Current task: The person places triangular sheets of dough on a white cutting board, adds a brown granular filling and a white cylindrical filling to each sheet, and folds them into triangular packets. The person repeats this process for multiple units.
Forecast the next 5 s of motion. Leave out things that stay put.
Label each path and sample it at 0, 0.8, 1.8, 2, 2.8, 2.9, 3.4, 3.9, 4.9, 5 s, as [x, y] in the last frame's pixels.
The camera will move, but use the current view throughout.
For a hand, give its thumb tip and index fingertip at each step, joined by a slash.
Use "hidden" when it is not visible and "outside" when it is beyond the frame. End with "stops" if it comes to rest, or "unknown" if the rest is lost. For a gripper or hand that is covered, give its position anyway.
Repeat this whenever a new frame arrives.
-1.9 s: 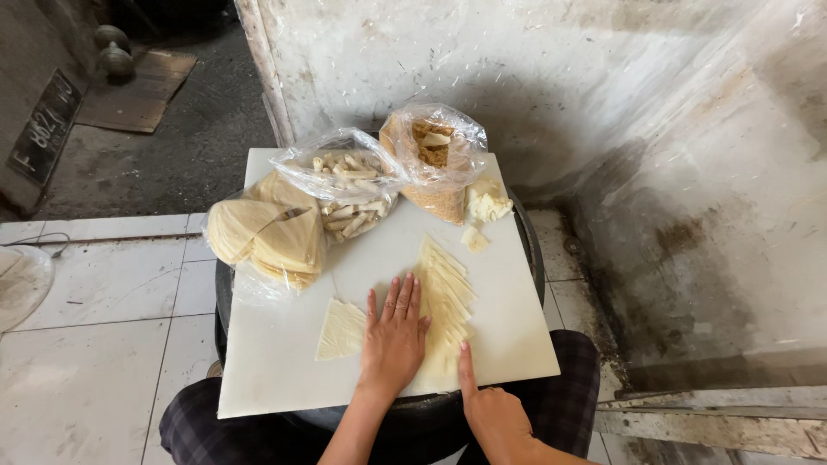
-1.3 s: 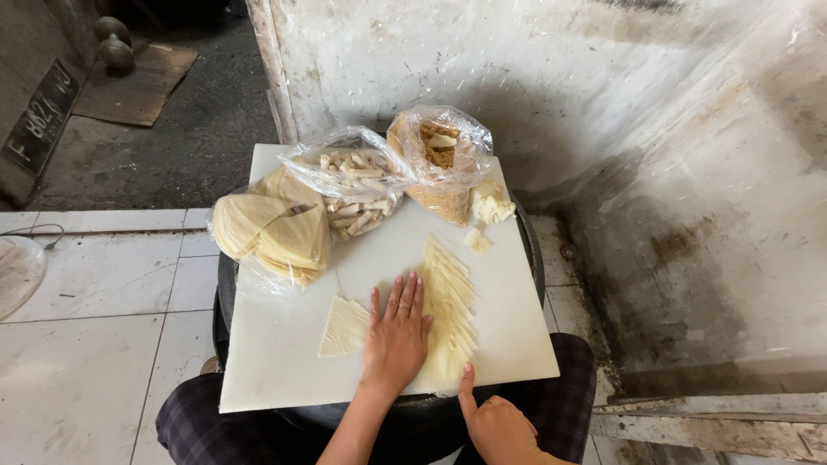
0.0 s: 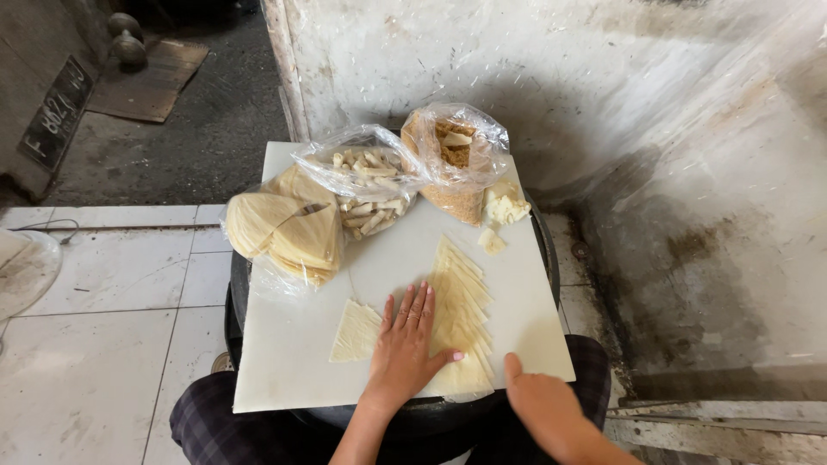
triangular dough sheet: hidden [454, 359] [527, 326] [539, 320] [513, 270] stops
triangular dough sheet: hidden hidden [464, 349] [464, 349] [464, 349] [464, 349] [457, 354] [456, 351] [549, 284] [528, 292]
left hand: [464, 355]/[427, 288] [435, 332]/[426, 286] [421, 329]/[432, 292] [421, 328]/[431, 295] [436, 334]/[424, 332] [439, 333]/[426, 332] [437, 337]/[426, 325] [428, 329]/[425, 320] [425, 332]/[427, 332] [424, 328]/[426, 331]
right hand: [521, 385]/[518, 363] [459, 392]/[457, 379] [556, 325]/[565, 309] [565, 320]/[577, 309] [519, 295]/[525, 268] [514, 303]/[520, 283] [449, 403]/[459, 381] [453, 401]/[458, 380] [558, 304]/[554, 290] [545, 323]/[530, 301]

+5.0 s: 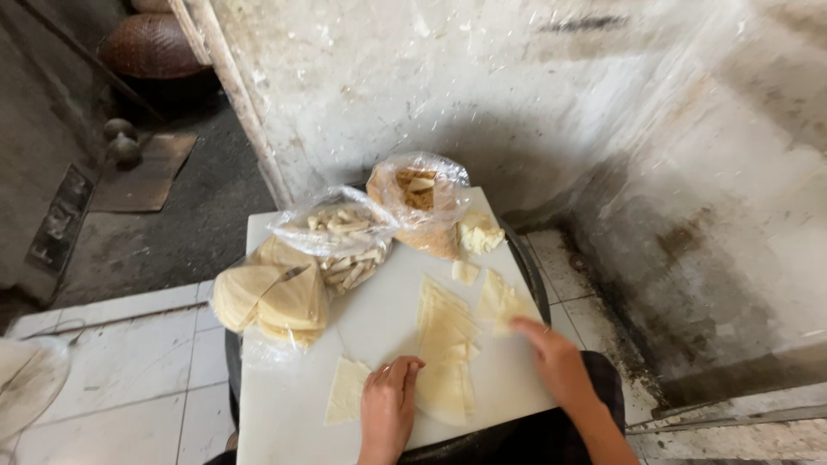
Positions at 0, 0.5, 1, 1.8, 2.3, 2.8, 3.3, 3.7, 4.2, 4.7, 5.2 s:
triangular dough sheet: [514, 311] [516, 317] [521, 329] stops
triangular dough sheet: [443, 394] [443, 394] [447, 372] [439, 379] [472, 366] [494, 368] [509, 370] [512, 365] [513, 365] [512, 360] [371, 398]
triangular dough sheet: hidden hidden hidden hidden [448, 375] [448, 375] [465, 375] [441, 379] [372, 315] [368, 325] [368, 325]
wrinkled triangular dough sheet: [346, 391] [346, 391] [346, 391] [346, 391] [346, 391] [346, 391] [346, 391] [346, 391] [346, 391] [361, 393] [296, 397]
left hand: [414, 364]/[417, 367] [423, 371]/[415, 356] [422, 372]/[420, 362] [388, 411]/[376, 391] [425, 373]/[414, 373] [382, 318]/[377, 307] [463, 362]/[466, 338] [431, 365]/[430, 353] [352, 309]/[341, 273] [344, 390]/[319, 382] [276, 399]/[273, 404]
right hand: [535, 340]/[516, 320] [532, 349]/[515, 329] [436, 429]/[442, 396] [458, 387]/[455, 380] [489, 370]/[484, 364] [520, 367]/[514, 356] [536, 366]/[534, 355] [549, 356]/[544, 350] [544, 364]/[538, 356] [534, 351]/[533, 344] [394, 424]/[380, 386]

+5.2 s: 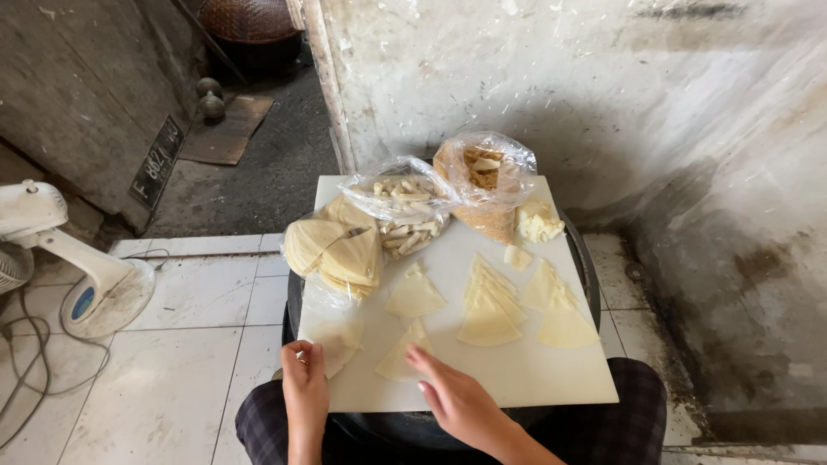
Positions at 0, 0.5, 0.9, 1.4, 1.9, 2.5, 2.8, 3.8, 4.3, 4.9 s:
wrinkled triangular dough sheet: [336, 346] [371, 359] [404, 379] [387, 382] [379, 393] [341, 360] [350, 360] [341, 361] stops
triangular dough sheet: [487, 323] [487, 323] [487, 323] [480, 318] [483, 325] [485, 358] [490, 361] stops
left hand: [317, 346]/[314, 350] [347, 361]/[344, 360] [388, 367]/[385, 368] [358, 379]/[357, 378] [349, 389]/[349, 387] [314, 353]/[303, 350] [341, 358]/[330, 353] [477, 353]/[463, 324] stops
right hand: [424, 383]/[416, 346] [431, 383]/[429, 354] [458, 372]/[464, 338] [477, 350]/[473, 338] [487, 348]/[489, 336] [493, 378]/[499, 354] [496, 386]/[491, 366] [530, 358]/[532, 341] stops

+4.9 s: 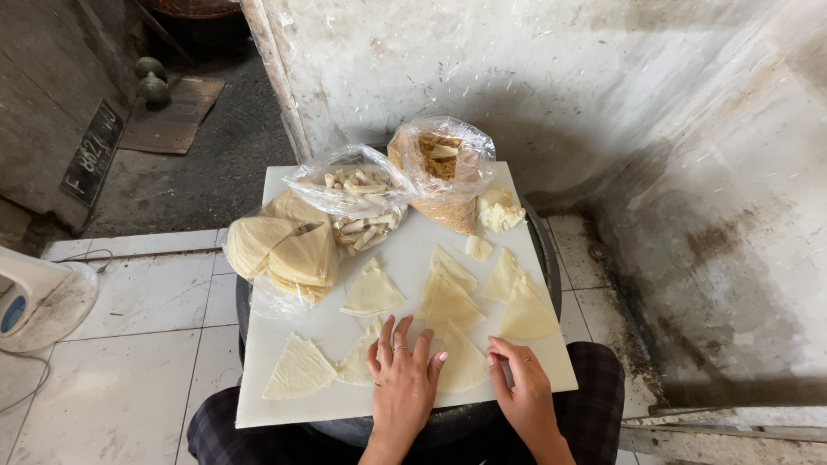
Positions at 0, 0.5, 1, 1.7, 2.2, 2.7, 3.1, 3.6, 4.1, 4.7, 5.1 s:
triangular dough sheet: [446, 305] [443, 309] [436, 309] [444, 309] [442, 311] [422, 321] [421, 321] [423, 318] [423, 328] stops
triangular dough sheet: hidden hidden hidden [463, 309] [463, 312] [453, 325] [450, 326] [479, 320] [485, 330] stops
left hand: [443, 353]/[427, 330] [436, 350]/[413, 328] [432, 351]/[416, 332] [433, 348]/[420, 326] [431, 342]/[420, 320] [417, 362]/[401, 335] [424, 365]/[400, 337] [432, 370]/[407, 338] [436, 370]/[417, 346] [432, 376]/[419, 357] [424, 378]/[413, 362]
right hand: [491, 357]/[492, 337] [494, 355]/[498, 334] [468, 340]/[472, 322] [500, 336]/[506, 319] [480, 339]/[489, 309] [483, 340]/[493, 308] [471, 323]/[469, 294] [507, 333]/[519, 306] [502, 320]/[511, 292] [497, 195]/[503, 175] [446, 154]/[447, 142]

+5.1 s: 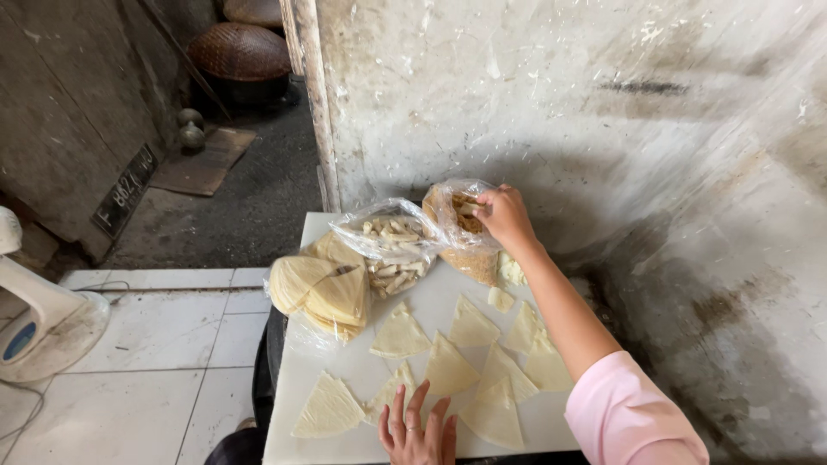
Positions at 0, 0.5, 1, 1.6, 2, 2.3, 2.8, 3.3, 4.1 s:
small pale scoop: [470, 208] [472, 200] [488, 208] [479, 219] [484, 215] [498, 225] [470, 340] [462, 358] [463, 370]
left hand: [453, 417]/[443, 399] [451, 420]/[445, 410] [458, 410]/[453, 399] [456, 412]/[451, 400] [444, 405]/[432, 384] [440, 391]/[426, 376] [441, 387]/[426, 371] [436, 386]/[424, 374] [439, 389]/[431, 376]
right hand: [477, 210]/[479, 200] [483, 198]/[484, 192] [496, 201]/[496, 199] [482, 219]/[483, 217] [494, 212]/[495, 208] [511, 224]/[512, 220] [486, 338]/[484, 332] [476, 362]/[475, 354] [484, 387]/[471, 375]

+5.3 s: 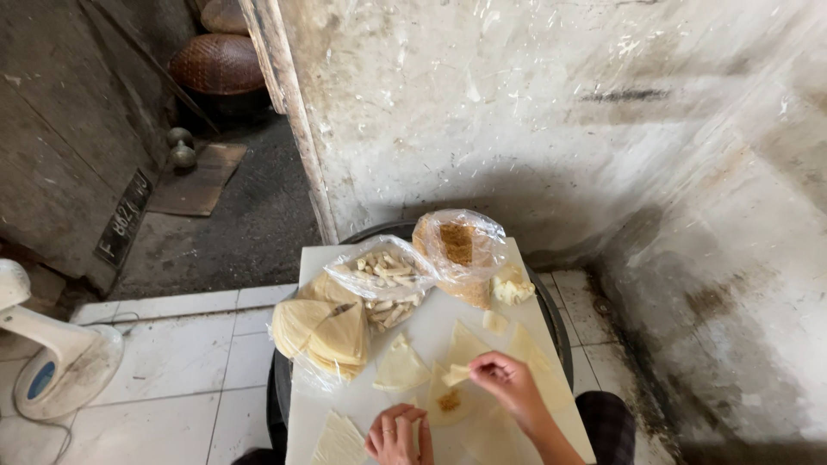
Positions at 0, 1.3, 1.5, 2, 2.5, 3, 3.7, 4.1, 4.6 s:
triangular dough sheet: [401, 427] [401, 427] [401, 427] [401, 427] [411, 439] [396, 454] hidden hidden hidden
small pale scoop: [456, 375] [451, 249] stops
left hand: [424, 418]/[420, 413] [423, 425]/[419, 407] [424, 426]/[421, 407] [357, 444]/[350, 438] outside/[394, 456] outside [424, 432]/[415, 413] [426, 433]/[415, 422] [425, 431]/[421, 428]
right hand: [476, 375]/[474, 367] [473, 408]/[455, 372] [468, 407]/[456, 377] [478, 415]/[476, 408] [521, 455]/[528, 435] outside/[516, 451] [468, 415]/[452, 377] [469, 415]/[457, 378] [459, 418]/[445, 377]

